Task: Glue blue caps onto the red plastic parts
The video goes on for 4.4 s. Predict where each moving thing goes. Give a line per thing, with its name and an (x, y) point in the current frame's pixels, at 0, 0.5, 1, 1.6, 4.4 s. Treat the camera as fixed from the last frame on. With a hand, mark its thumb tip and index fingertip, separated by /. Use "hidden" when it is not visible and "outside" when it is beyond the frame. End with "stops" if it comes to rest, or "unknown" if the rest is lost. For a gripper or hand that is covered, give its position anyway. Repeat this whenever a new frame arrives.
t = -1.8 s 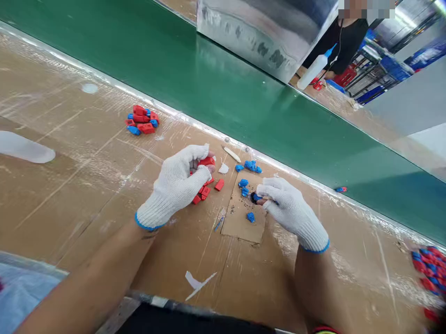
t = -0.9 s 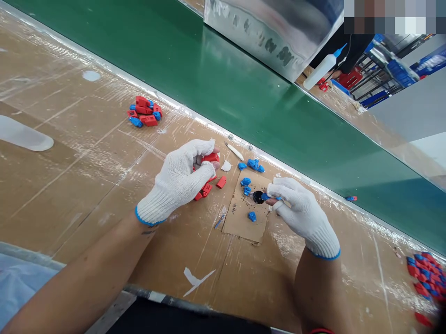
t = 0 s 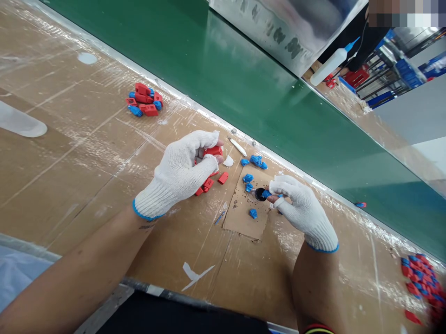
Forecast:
blue plastic cap: (266, 194) (261, 194) (263, 193) (267, 195) (316, 174)
left hand: (217, 158)/(220, 147) (217, 159)/(222, 146) (216, 161)/(223, 147) (217, 160)/(222, 146) (182, 160)/(189, 154)
right hand: (273, 194)/(279, 204) (270, 196)/(267, 203) (271, 194)/(270, 200) (276, 198)/(279, 203) (322, 172)/(324, 170)

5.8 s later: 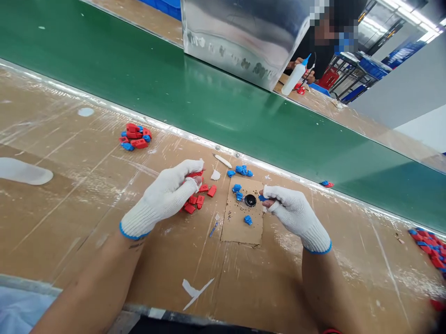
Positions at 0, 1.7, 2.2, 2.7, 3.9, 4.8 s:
white glue bottle with blue nozzle: hidden outside outside (174, 115) (291, 194) (279, 191)
blue plastic cap: (263, 198) hidden hidden (299, 214) (308, 218) (308, 218)
left hand: (199, 179)/(201, 167) outside outside (158, 132)/(132, 99) (267, 171)/(255, 182) (264, 163)/(250, 176)

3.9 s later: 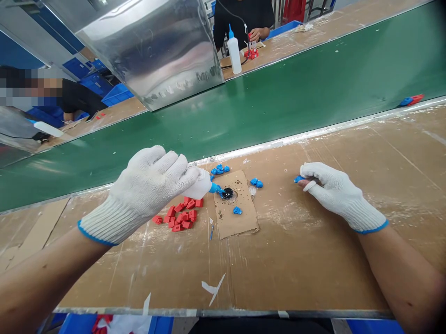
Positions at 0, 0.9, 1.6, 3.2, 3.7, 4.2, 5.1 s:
white glue bottle with blue nozzle: (195, 183) (199, 183) (188, 191) hidden hidden outside hidden
blue plastic cap: (299, 179) (299, 178) (299, 180) hidden hidden (259, 149) (225, 192)
left hand: (189, 171)/(186, 185) (185, 166)/(187, 181) (177, 187)/(179, 189) unknown

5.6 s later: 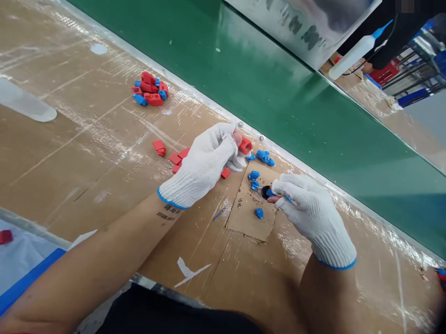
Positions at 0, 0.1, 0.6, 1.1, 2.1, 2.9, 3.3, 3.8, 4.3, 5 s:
blue plastic cap: (270, 193) (270, 193) (268, 193) (271, 193) (282, 193) (272, 195) (273, 195) (281, 194) (295, 188) (295, 202)
red plastic part: (245, 146) (245, 145) (248, 144) (248, 143) (248, 141) (249, 141) (249, 142) (248, 142) (259, 165) (269, 196)
left hand: (244, 130)/(237, 143) (242, 131)/(237, 144) (238, 133)/(232, 144) (238, 137)/(232, 147) (238, 131)/(234, 142) (237, 133)/(234, 143) (236, 138)/(234, 144) (238, 135)/(232, 146) (270, 170)/(242, 165) (279, 208)/(267, 194)
right hand: (277, 192)/(277, 201) (277, 193)/(277, 201) (276, 193)/(274, 200) (279, 193)/(277, 199) (289, 196)/(291, 195) (283, 197)/(278, 198) (282, 197)/(279, 200) (287, 197)/(289, 199) (302, 189)/(301, 194) (315, 212)/(310, 214)

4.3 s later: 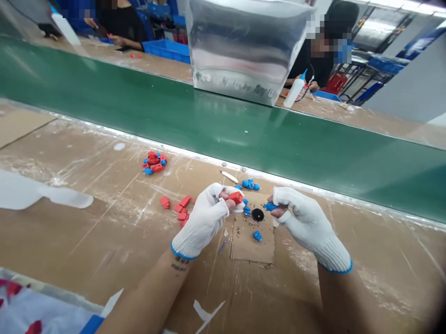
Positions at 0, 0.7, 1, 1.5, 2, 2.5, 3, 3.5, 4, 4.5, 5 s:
blue plastic cap: (270, 206) (265, 219) (259, 220) (267, 242) (302, 217) (328, 198) stops
red plastic part: (236, 198) (248, 219) (246, 221) (254, 239) (299, 216) (334, 199) stops
red plastic part: hidden hidden hidden hidden hidden hidden (202, 197) (203, 194) (209, 188) (215, 190) (216, 189)
blue plastic cap: (285, 220) (285, 220) (285, 220) (285, 220) (285, 220) (285, 220) (285, 220) (286, 218) (288, 214) (257, 215) (257, 215)
left hand: (238, 201)/(223, 201) (254, 227)/(242, 218) (252, 229)/(243, 222) (264, 237)/(246, 237) (201, 191)/(201, 182) (198, 200)/(203, 197) (199, 198)/(204, 199) (200, 195)/(205, 187) (205, 193)/(211, 182) (210, 192)/(217, 193) (210, 191)/(218, 188)
right hand: (275, 206)/(274, 210) (268, 223)/(273, 225) (261, 220)/(271, 231) (267, 261)/(256, 251) (361, 170)/(361, 178) (341, 187)/(337, 183) (280, 266)/(274, 264) (288, 223)/(293, 227) (295, 221)/(290, 225) (268, 217)/(268, 224) (269, 219)/(267, 223)

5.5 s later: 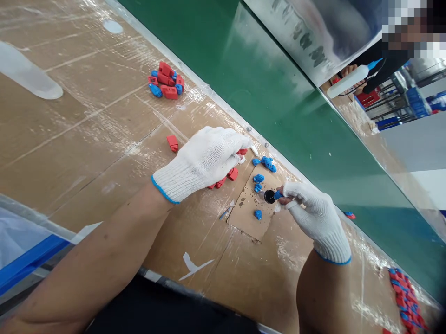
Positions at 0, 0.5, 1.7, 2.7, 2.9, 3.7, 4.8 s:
red plastic part: (242, 151) (242, 151) (242, 151) (268, 159) (278, 180) (277, 198) outside
blue plastic cap: (277, 196) (275, 194) (274, 195) (364, 202) (376, 207) (332, 209) outside
left hand: (234, 153)/(242, 154) (231, 153)/(240, 152) (233, 153)/(240, 153) (281, 159)/(261, 149) (289, 177)/(264, 171) (292, 189)/(264, 197) (170, 96)/(168, 91)
right hand: (286, 196)/(286, 203) (288, 198)/(279, 201) (291, 203)/(281, 203) (324, 202)/(338, 203) (324, 201)/(342, 206) (301, 206)/(310, 239) outside/(427, 211)

